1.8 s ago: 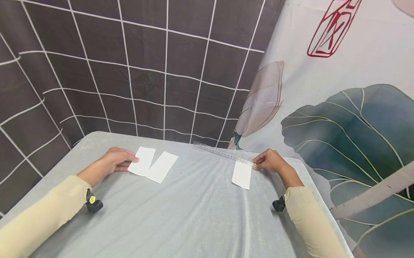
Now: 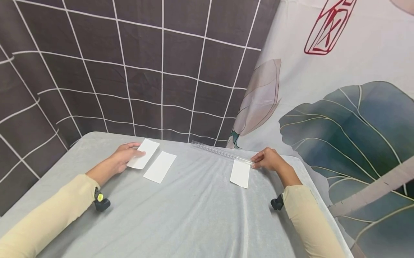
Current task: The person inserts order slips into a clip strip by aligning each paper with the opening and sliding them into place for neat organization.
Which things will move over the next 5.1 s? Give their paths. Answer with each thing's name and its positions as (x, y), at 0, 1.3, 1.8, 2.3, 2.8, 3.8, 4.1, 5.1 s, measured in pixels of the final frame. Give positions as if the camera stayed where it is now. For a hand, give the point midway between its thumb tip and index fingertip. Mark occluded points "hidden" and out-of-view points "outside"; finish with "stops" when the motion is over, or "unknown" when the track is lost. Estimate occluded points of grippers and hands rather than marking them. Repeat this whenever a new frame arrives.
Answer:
white paper order slip: (144, 153) (154, 151) (161, 151) (166, 152) (170, 152) (178, 151) (181, 152) (187, 155)
left hand: (144, 150) (155, 147) (161, 147) (166, 150) (170, 149) (178, 149) (180, 150) (186, 152)

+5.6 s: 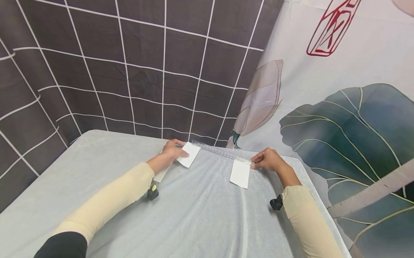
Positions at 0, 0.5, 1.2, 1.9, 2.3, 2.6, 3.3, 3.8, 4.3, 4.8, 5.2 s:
white paper order slip: (189, 155) (191, 155) (194, 155) (194, 154) (194, 154) (195, 155) (197, 155) (199, 156) (200, 156) (202, 158) (205, 158)
left hand: (188, 151) (190, 151) (193, 151) (194, 146) (193, 147) (194, 148) (196, 148) (198, 149) (200, 150) (202, 150) (204, 151)

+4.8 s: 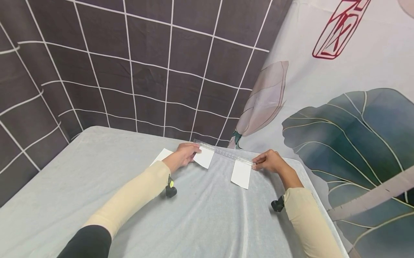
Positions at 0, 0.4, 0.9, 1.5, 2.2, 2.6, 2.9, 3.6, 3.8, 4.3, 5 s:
white paper order slip: (204, 157) (206, 158) (209, 159) (212, 161) (213, 160) (213, 161) (214, 161) (217, 162) (219, 163) (222, 164) (225, 165)
left hand: (204, 149) (206, 150) (208, 151) (211, 153) (212, 155) (212, 155) (214, 156) (217, 157) (219, 158) (222, 159) (223, 159)

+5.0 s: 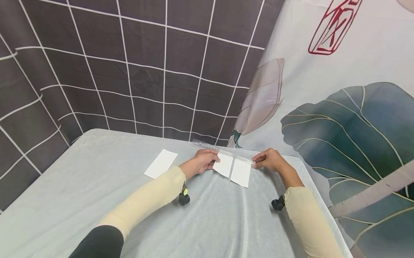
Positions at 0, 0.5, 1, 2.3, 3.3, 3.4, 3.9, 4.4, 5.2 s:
left hand: (223, 158) (218, 157) (218, 157) (204, 157) (191, 154) (190, 154) (183, 153) (175, 150) (161, 150)

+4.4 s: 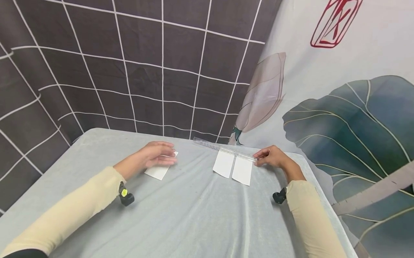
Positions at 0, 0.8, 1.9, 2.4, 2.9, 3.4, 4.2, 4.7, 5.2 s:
white paper order slip: (160, 168) (160, 168) (160, 168) (161, 164) (162, 166) (164, 166) (161, 165) (160, 160) (164, 158)
left hand: (175, 149) (161, 149) (154, 151) (159, 149) (163, 151) (162, 155) (164, 158) (165, 153) (167, 153)

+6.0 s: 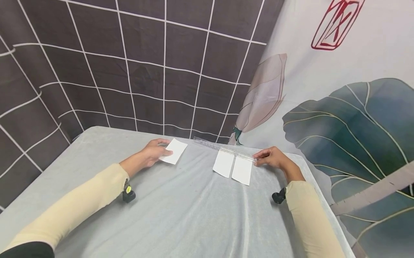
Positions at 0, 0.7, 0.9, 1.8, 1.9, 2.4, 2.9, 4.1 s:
white paper order slip: (173, 151) (178, 150) (179, 149) (183, 149) (183, 149) (186, 150) (188, 150) (194, 151)
left hand: (173, 148) (178, 148) (179, 148) (182, 147) (183, 146) (185, 147) (187, 147) (194, 148)

